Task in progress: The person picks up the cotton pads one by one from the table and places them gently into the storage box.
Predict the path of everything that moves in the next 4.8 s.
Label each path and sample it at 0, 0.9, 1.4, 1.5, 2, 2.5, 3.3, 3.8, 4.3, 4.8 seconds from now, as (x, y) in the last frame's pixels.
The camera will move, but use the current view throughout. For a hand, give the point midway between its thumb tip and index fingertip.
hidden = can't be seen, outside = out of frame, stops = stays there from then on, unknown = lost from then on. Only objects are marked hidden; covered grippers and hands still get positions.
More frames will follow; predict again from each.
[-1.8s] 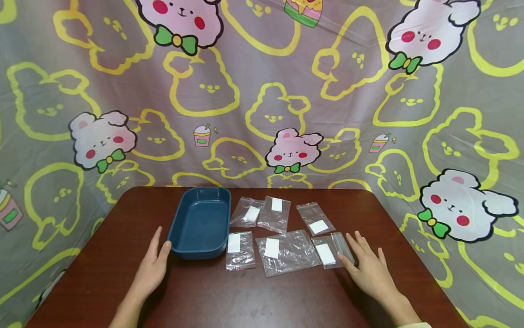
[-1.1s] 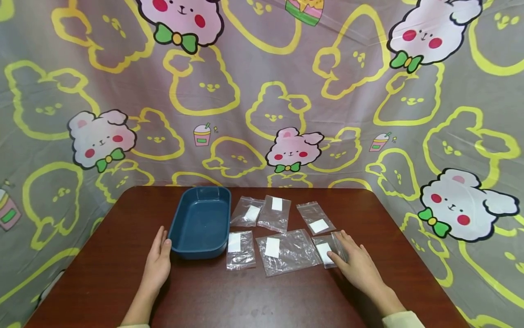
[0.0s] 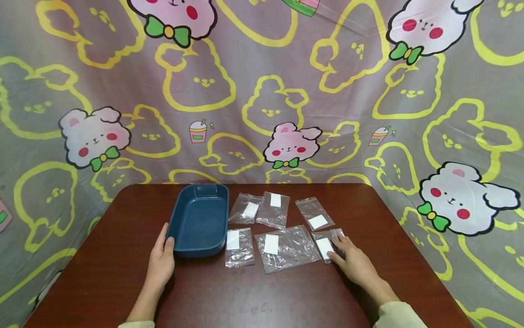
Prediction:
small clear bag with cotton pad: (328, 245) (329, 244) (329, 243) (328, 242) (316, 233) (298, 223) (257, 213) (233, 214) (210, 218) (197, 225)
right hand: (331, 247) (333, 247) (333, 244) (333, 244) (322, 236) (303, 224) (262, 213) (237, 213) (214, 218) (200, 225)

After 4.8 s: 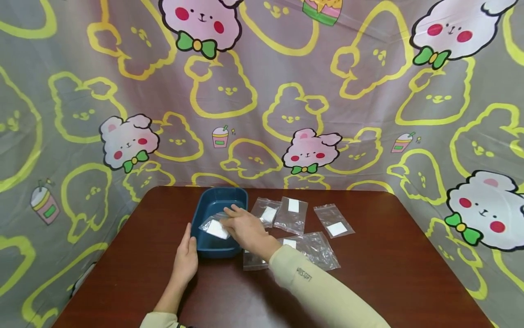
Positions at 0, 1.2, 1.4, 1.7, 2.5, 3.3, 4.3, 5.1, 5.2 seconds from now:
small clear bag with cotton pad: (217, 226) (222, 236) stops
large clear bag with cotton pad: (311, 251) (311, 251) (311, 251) (311, 251) (311, 251) (303, 249) stops
right hand: (220, 225) (240, 232) (250, 235) (265, 240) (300, 251) (309, 252) stops

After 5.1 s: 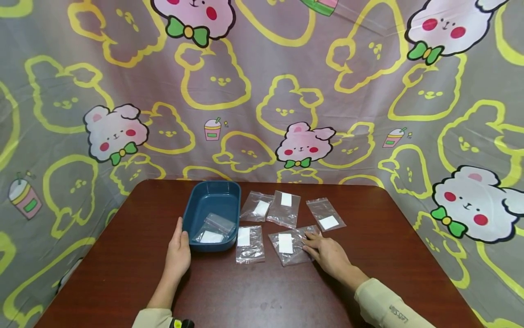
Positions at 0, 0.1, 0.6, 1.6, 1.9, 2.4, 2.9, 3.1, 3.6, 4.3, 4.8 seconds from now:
large clear bag with cotton pad: (296, 245) (296, 245) (295, 246) (289, 237) (286, 232) (279, 226) (266, 224) (258, 223) (243, 223) (222, 226) (214, 225)
right hand: (303, 245) (302, 244) (302, 245) (296, 235) (294, 229) (285, 222) (272, 220) (266, 219) (250, 218) (229, 220) (221, 219)

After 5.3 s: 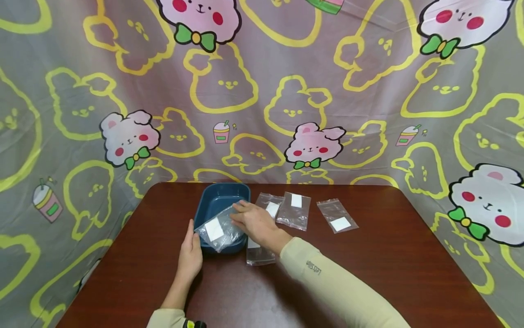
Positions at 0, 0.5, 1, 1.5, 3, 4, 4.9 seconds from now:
right hand: (229, 220) (228, 220) (227, 219) (227, 220) (254, 237) (258, 241) (258, 242)

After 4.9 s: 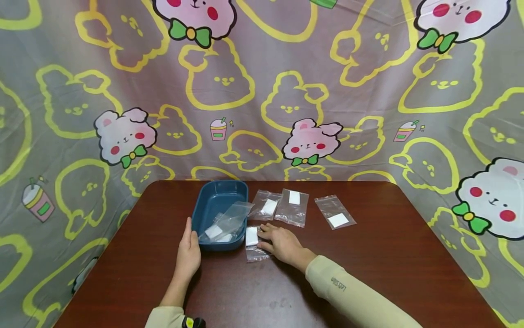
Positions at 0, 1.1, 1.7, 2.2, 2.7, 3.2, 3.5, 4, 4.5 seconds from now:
small zip bag with cotton pad: (257, 243) (256, 243) (257, 243) (257, 243) (257, 240) (260, 236) (263, 233) (264, 226) (264, 217)

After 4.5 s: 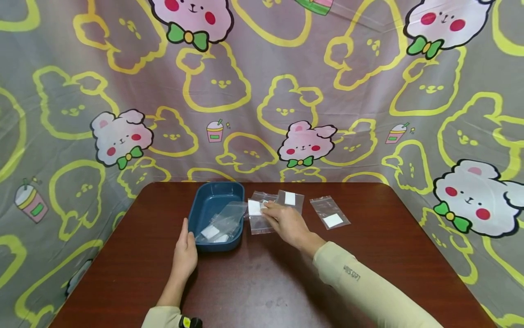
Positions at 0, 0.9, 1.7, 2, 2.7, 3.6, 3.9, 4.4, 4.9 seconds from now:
small zip bag with cotton pad: (260, 217) (248, 218) (229, 215) (225, 215) (222, 214) (227, 226) stops
right hand: (260, 214) (248, 215) (228, 212) (224, 212) (221, 211) (225, 216) (234, 217) (267, 213) (305, 213)

